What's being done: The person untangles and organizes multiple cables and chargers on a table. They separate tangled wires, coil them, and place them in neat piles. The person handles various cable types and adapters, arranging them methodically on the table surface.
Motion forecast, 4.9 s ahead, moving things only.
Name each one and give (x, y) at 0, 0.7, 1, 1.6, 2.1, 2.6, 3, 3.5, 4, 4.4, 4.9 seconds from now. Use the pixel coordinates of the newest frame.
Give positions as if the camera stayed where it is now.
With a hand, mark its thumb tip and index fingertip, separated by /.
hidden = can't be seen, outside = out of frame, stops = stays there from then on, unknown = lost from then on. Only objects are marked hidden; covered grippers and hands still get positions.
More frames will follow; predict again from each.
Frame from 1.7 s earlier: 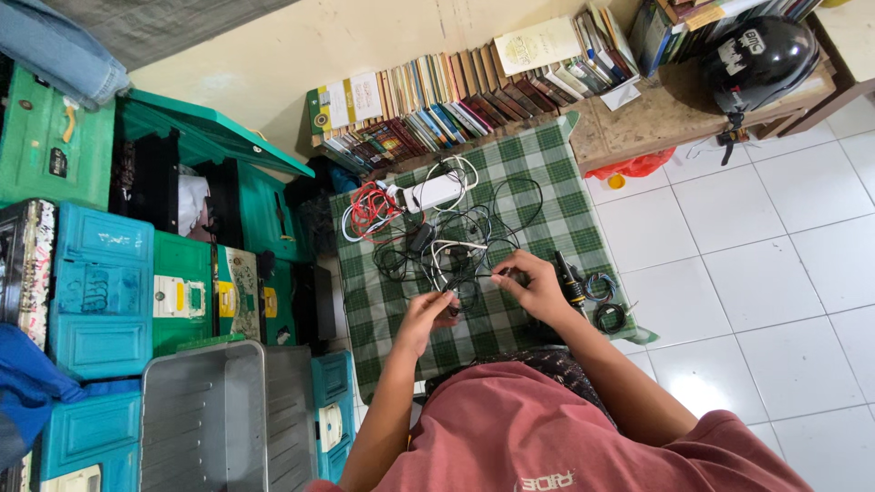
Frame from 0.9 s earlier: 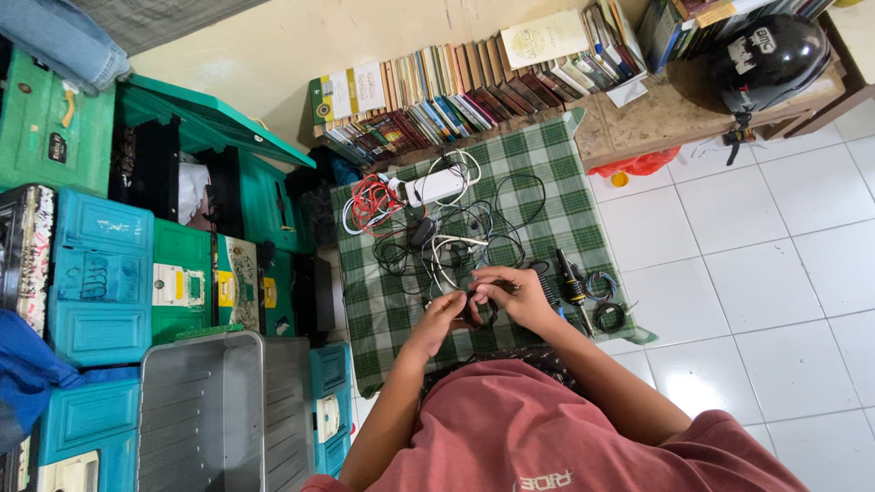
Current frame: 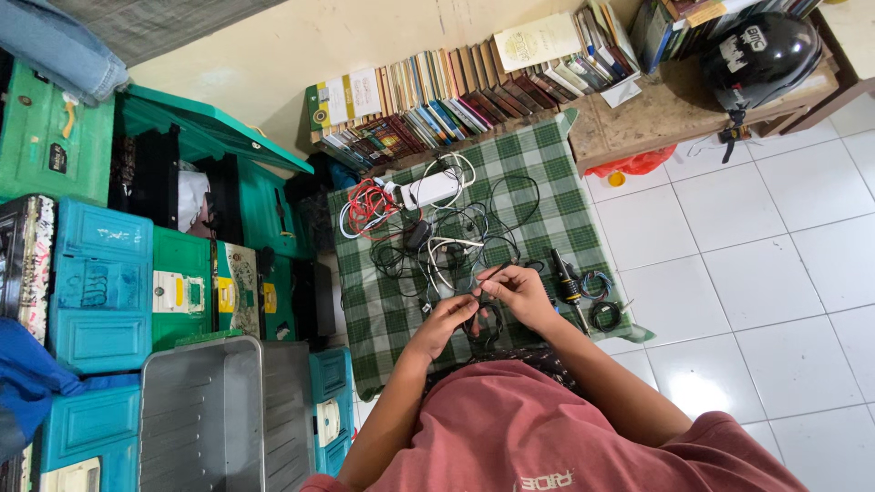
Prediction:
coiled black cable: (483, 318) (467, 309) (462, 313) (461, 307) (466, 304) (466, 304) (467, 304) (461, 301) (452, 303) (454, 309) (456, 314)
left hand: (474, 304)/(484, 313) (464, 290)/(471, 305) (458, 290)/(464, 304) (459, 288)/(459, 292) (462, 285)/(463, 290) (464, 285)/(465, 290) (465, 285)/(465, 292) (464, 286)/(461, 290) (453, 285)/(446, 288) (454, 289)/(447, 291) (454, 291)/(453, 311)
right hand: (487, 285)/(481, 279) (482, 279)/(484, 275) (476, 296)/(474, 290) (477, 304)/(470, 291) (468, 310)/(466, 289) (471, 311)/(467, 289) (472, 311)/(467, 291) (470, 313)/(467, 292) (473, 316)/(467, 298) (478, 320)/(468, 307) (478, 305)/(475, 298)

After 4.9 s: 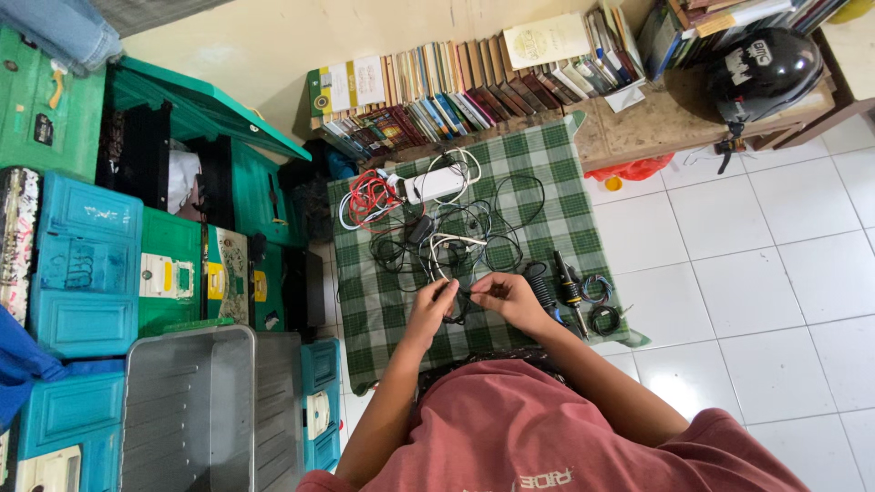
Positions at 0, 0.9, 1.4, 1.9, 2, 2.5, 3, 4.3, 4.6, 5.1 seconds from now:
coiled black cable: (455, 305) (480, 302) (545, 244) (558, 241) stops
long thin black cable: (514, 221) (514, 221) (514, 221) (514, 221) (514, 221) (503, 233) (463, 290) (394, 281) (409, 290) (404, 302)
left hand: (453, 281)/(450, 301) (467, 298)/(467, 286) (451, 304)/(452, 300) (448, 310)/(446, 306) (447, 311)/(443, 307) (450, 330)/(444, 320) (460, 303)/(473, 296) (191, 315)/(218, 323) (373, 279)/(374, 267) (363, 270)/(377, 273)
right hand: (476, 297)/(473, 289) (495, 305)/(496, 293) (557, 234)/(567, 236) (573, 232)/(579, 235) (560, 237)/(564, 238) (488, 272)/(490, 268) (456, 343)/(457, 336) (532, 239)/(531, 252) (468, 276)/(472, 285) (445, 295)/(448, 313)

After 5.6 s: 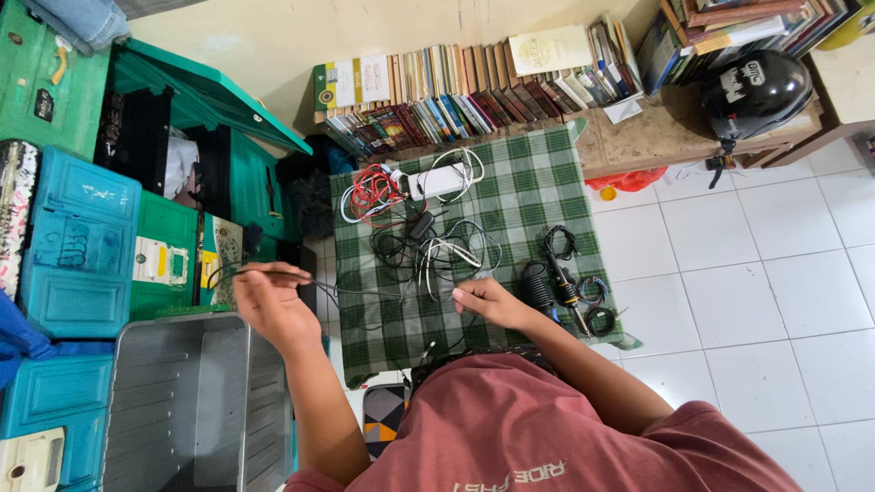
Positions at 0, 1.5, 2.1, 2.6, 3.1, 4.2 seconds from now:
long thin black cable: (372, 292) (406, 309) (416, 298) (446, 283) (430, 297) (424, 296)
left hand: (250, 274)/(267, 267) (382, 256)/(402, 263) (436, 308)/(440, 301) (460, 285)/(466, 282) (457, 279)/(465, 297) (423, 273)/(439, 265)
right hand: (456, 294)/(463, 313) (473, 286)/(468, 308) (479, 278)/(478, 266) (504, 258)/(505, 242) (477, 275)/(473, 267) (443, 315)/(434, 305)

